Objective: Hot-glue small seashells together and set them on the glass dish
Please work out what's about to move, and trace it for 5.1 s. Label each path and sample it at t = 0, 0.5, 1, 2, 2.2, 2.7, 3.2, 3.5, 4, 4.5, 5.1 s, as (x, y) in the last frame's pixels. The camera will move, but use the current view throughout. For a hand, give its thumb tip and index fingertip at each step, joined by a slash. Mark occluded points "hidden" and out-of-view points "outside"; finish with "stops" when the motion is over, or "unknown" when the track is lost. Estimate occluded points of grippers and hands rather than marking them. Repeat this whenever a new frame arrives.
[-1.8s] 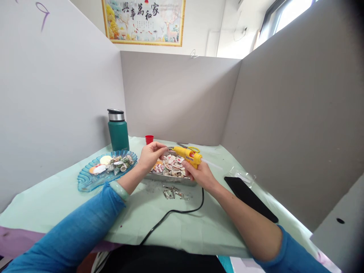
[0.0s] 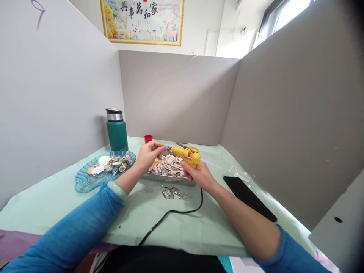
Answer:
yellow hot glue gun: (188, 155) (189, 155) (188, 155) (188, 155) (188, 155) (189, 155) (189, 155) (189, 155) (189, 155) (181, 161) (184, 169)
left hand: (167, 148)/(163, 149) (167, 149)/(164, 149) (167, 149)/(164, 149) (167, 149)/(164, 149) (168, 149)/(164, 149) (167, 148)/(163, 149) (166, 149)/(163, 149) (167, 148)/(163, 148) (167, 149)/(163, 148) (164, 146)/(160, 147) (160, 143)/(157, 144)
right hand: (181, 162)/(185, 173) (181, 162)/(186, 173) (181, 162)/(185, 172) (181, 162)/(185, 172) (180, 162)/(184, 172) (181, 162)/(186, 172) (182, 161)/(186, 172) (182, 161)/(187, 172) (181, 161)/(185, 172) (182, 167)/(187, 163) (166, 175)/(161, 173)

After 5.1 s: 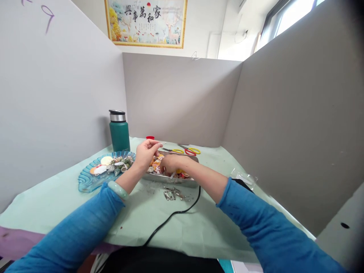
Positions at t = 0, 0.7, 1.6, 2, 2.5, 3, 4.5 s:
small gray-white seashell: hidden (157, 159) (179, 145) (181, 146) (176, 150) stops
small metal clip: (163, 144) (161, 143) (168, 148) (169, 150) (171, 152) hidden hidden
left hand: (163, 144)/(159, 145) (160, 143)/(157, 143) (169, 148)/(165, 149) (170, 151)/(168, 151) (172, 152)/(170, 153) (172, 153)/(169, 154) (173, 151)/(172, 150)
right hand: (168, 176)/(163, 174) (155, 168)/(152, 161) (179, 139)/(178, 146) (178, 144)/(182, 148) (173, 147)/(178, 155) (172, 148)/(176, 156) (175, 144)/(173, 153)

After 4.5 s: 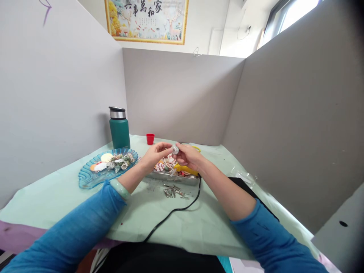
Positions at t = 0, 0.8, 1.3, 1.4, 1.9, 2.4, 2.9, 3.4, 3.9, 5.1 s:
small gray-white seashell: (175, 149) (171, 150) (171, 148) (171, 148) (171, 149) (171, 150) (171, 150) (170, 148) (171, 148) (167, 150)
right hand: (175, 142)/(174, 151) (175, 142)/(173, 150) (172, 151)/(173, 147) (173, 151)/(173, 147) (173, 147)/(173, 149) (174, 152)/(174, 152) (174, 151)/(174, 152) (174, 149)/(175, 149) (176, 149)/(175, 150) (179, 160)/(184, 159)

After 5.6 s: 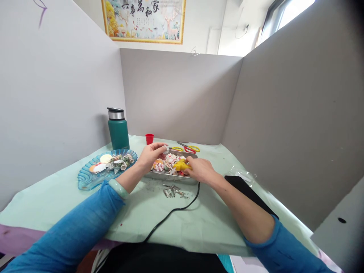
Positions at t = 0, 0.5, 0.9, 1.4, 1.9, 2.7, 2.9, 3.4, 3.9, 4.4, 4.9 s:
yellow hot glue gun: (183, 165) (200, 139) (190, 147) (185, 150) (185, 150) (187, 151) stops
right hand: (186, 169)/(187, 163) (193, 144)/(191, 144) (182, 155)/(181, 153) (177, 162)/(176, 158) (178, 161)/(176, 159) (182, 156)/(180, 165) (182, 155)/(181, 166) stops

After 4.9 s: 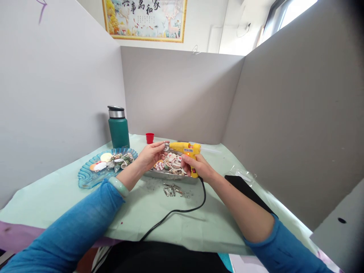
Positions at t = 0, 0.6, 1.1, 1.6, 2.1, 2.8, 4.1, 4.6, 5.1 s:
yellow hot glue gun: (189, 150) (188, 150) (188, 150) (189, 149) (189, 149) (188, 150) (189, 149) (192, 147) (184, 166)
right hand: (182, 155)/(183, 166) (182, 156)/(183, 167) (182, 156)/(185, 167) (182, 156)/(185, 167) (182, 156)/(185, 166) (181, 157)/(186, 170) (182, 156)/(186, 168) (184, 153)/(186, 162) (181, 162)/(186, 158)

